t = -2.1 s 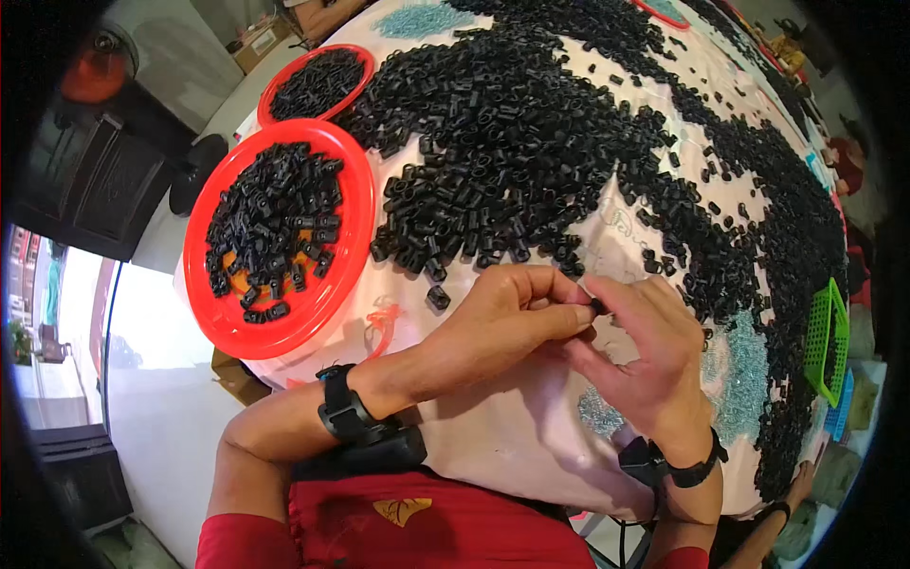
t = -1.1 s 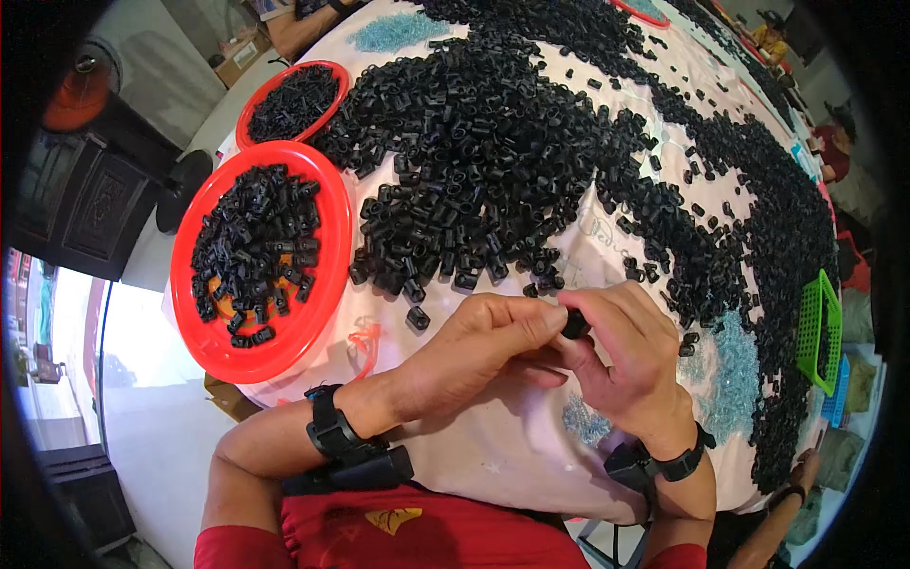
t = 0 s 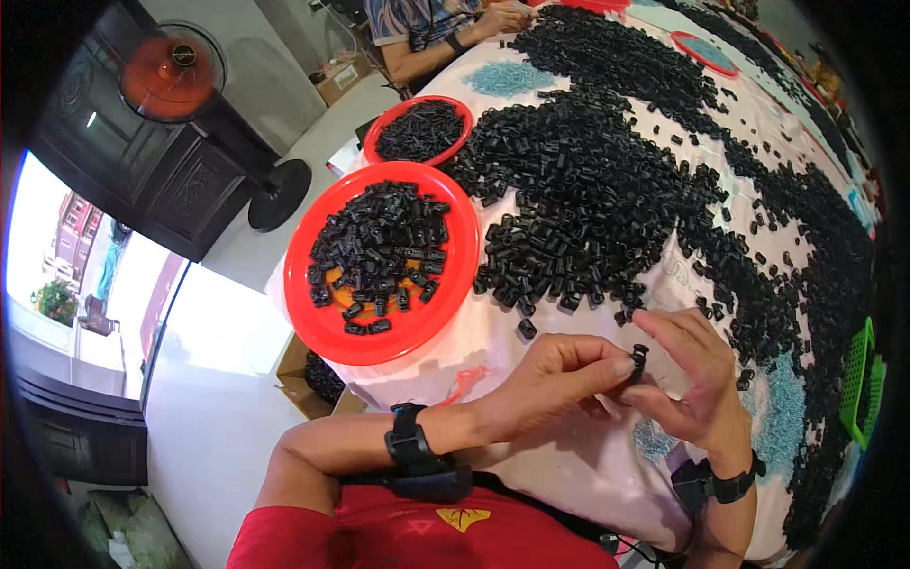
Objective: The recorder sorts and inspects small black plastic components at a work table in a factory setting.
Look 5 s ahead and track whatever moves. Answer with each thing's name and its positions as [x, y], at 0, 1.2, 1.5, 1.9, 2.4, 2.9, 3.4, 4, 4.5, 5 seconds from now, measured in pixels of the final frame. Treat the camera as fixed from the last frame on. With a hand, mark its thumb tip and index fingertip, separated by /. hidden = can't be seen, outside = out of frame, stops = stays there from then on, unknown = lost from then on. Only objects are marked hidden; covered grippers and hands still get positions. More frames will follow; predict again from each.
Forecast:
left hand: [624, 359]/[633, 383] [664, 490]/[688, 495] [530, 401]/[599, 456] [489, 291]/[555, 386] [647, 338]/[635, 334] [605, 336]/[639, 305] [592, 322]/[617, 299] [599, 326]/[607, 303] [609, 327]/[599, 306] [613, 323]/[622, 313]
right hand: [632, 382]/[643, 319] [661, 397]/[659, 380] [655, 407]/[655, 389] [647, 393]/[648, 380] [682, 342]/[684, 332] [683, 348]/[684, 344] [667, 354]/[665, 348] [667, 352]/[665, 345] [667, 346]/[663, 336] [664, 347]/[661, 334]

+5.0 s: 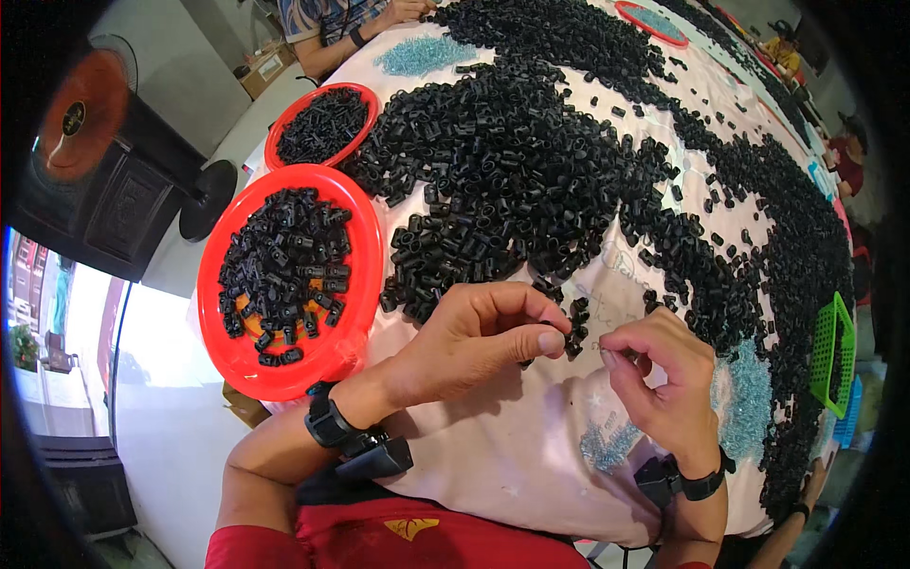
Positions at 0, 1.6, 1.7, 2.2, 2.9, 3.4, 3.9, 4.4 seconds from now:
black plastic cord lock: hidden [580, 361] [580, 360] [579, 362] [566, 335] [574, 358] stops
left hand: [550, 338]/[560, 324] [571, 369]/[579, 348] [570, 368]/[579, 349] [570, 363]/[583, 352] [559, 342]/[570, 325] [569, 367]/[578, 352] stops
right hand: [613, 354]/[607, 343] [599, 365]/[596, 346] [600, 364]/[597, 345] [604, 369]/[592, 343] [596, 356]/[596, 337] [599, 368]/[595, 344] stops

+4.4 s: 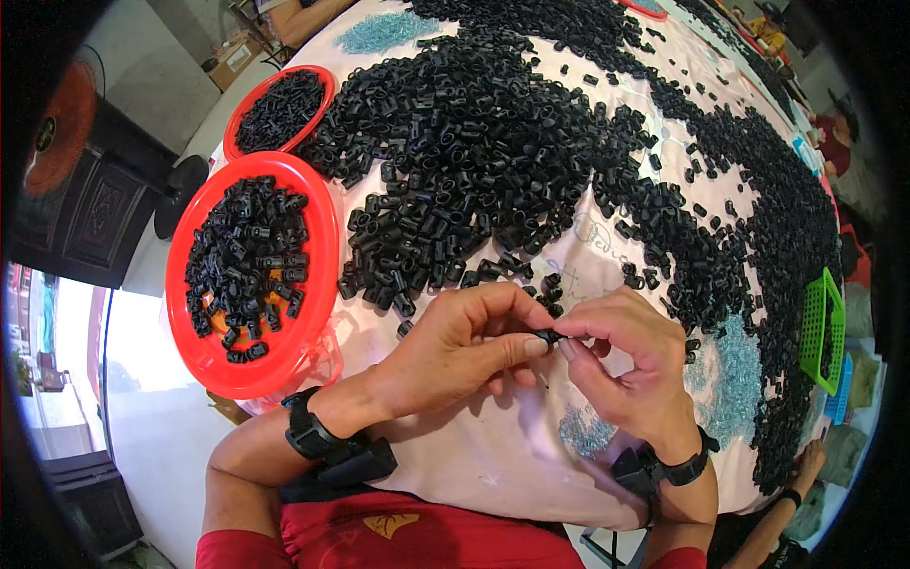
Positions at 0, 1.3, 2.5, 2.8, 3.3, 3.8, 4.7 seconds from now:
black plastic cord lock: [547, 337] hidden hidden [576, 335] [574, 337] [574, 339] [569, 350]
left hand: [544, 341]/[550, 329] [555, 366]/[553, 354] [565, 325]/[579, 335] [566, 323]/[586, 337] [562, 336]/[587, 356] [562, 335]/[583, 367] [566, 355]/[583, 374]
right hand: [573, 343]/[565, 324] [594, 356]/[586, 349] [560, 356]/[566, 301] [566, 349]/[571, 297] [564, 350]/[571, 306] [561, 357]/[571, 311] [551, 367]/[568, 319]

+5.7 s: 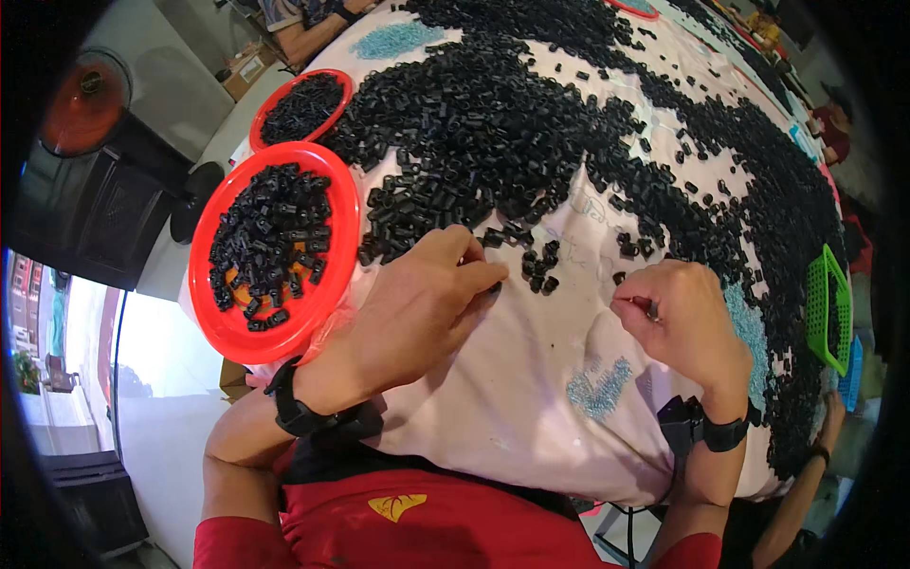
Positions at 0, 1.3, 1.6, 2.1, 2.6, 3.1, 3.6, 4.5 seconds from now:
black plastic cord lock: hidden [559, 311] [562, 309] [561, 301] [552, 286] [553, 293] [558, 300] [557, 317]
left hand: [485, 302]/[504, 275] [555, 316]/[562, 304] [552, 313]/[562, 304] [550, 309]/[569, 298] [540, 290]/[561, 279] [546, 297]/[560, 288] [553, 307]/[559, 298] [549, 320]/[551, 317]
right hand: [626, 307]/[630, 303] [584, 319]/[565, 291] [588, 312]/[567, 280] [589, 293]/[567, 263] [575, 311]/[559, 285] [588, 296]/[583, 276] [583, 302]/[569, 278] [580, 326]/[573, 307]

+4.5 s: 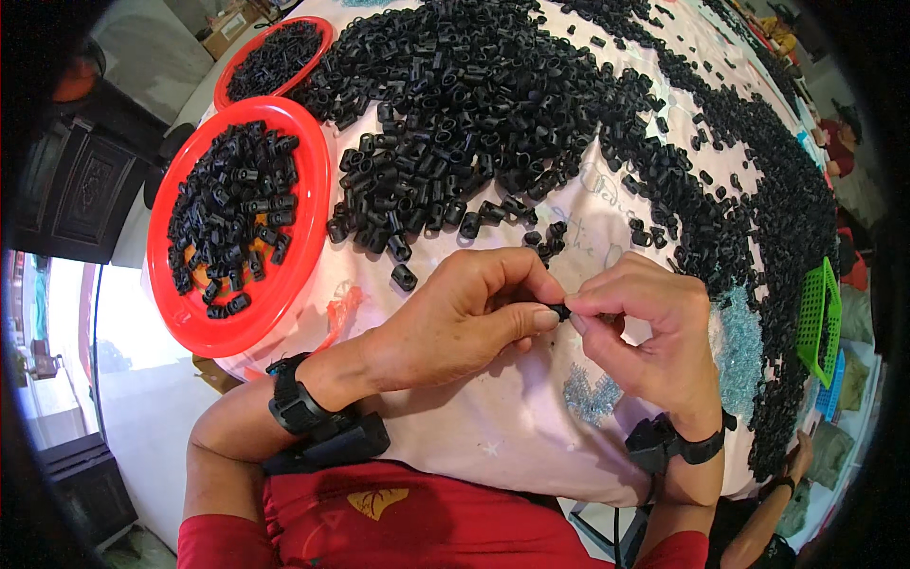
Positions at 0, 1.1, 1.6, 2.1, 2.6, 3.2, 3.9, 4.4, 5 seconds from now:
black plastic cord lock: [560, 312] [564, 305] [552, 318] [555, 292] [563, 292] [573, 292] [584, 293] [567, 306] hidden
left hand: [551, 314]/[553, 310] [547, 312]/[553, 306] [543, 320]/[546, 319] [553, 296]/[559, 280] [565, 291]/[565, 294] [564, 272]/[580, 296] [550, 266]/[579, 294] [558, 299]/[572, 323] [389, 202]/[416, 208]
right hand: [585, 323]/[580, 303] [585, 316]/[577, 298] [581, 325]/[577, 312] [577, 301]/[576, 286] [560, 320]/[565, 271] [566, 312]/[573, 258] [570, 300]/[583, 258] [550, 319]/[572, 264] [601, 275]/[595, 240]

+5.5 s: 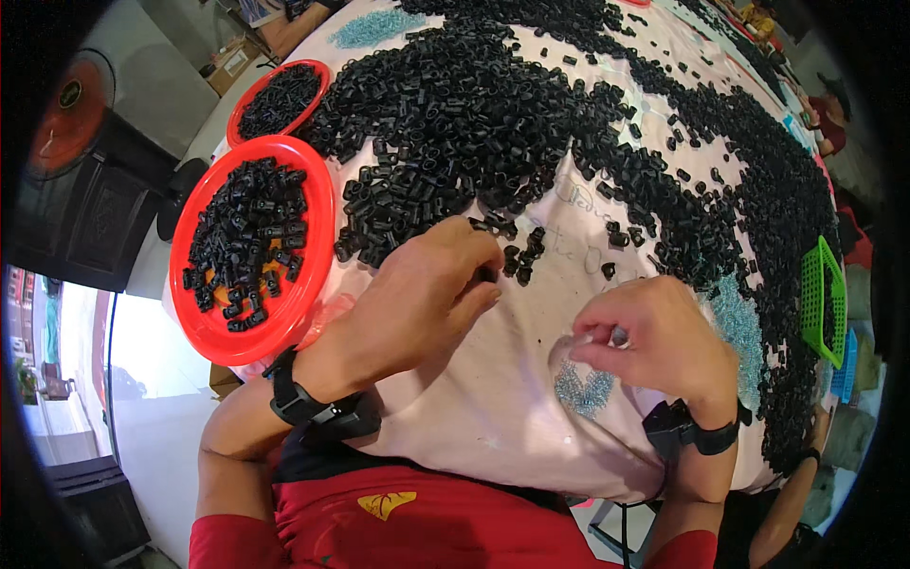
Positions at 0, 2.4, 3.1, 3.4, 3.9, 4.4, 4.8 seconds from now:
black plastic cord lock: hidden [533, 277] [515, 255] [526, 270] [535, 279] stops
left hand: [491, 293]/[497, 263] [509, 265]/[532, 267] [497, 251]/[520, 243] [514, 264]/[533, 260] [526, 275]/[542, 271] [529, 279]/[542, 270] [532, 285]/[541, 276]
right hand: [584, 351]/[595, 339] [568, 292]/[557, 265] [556, 311]/[530, 290] [567, 281]/[552, 251] [566, 287]/[549, 253] [569, 286]/[558, 257] [567, 288]/[556, 258]

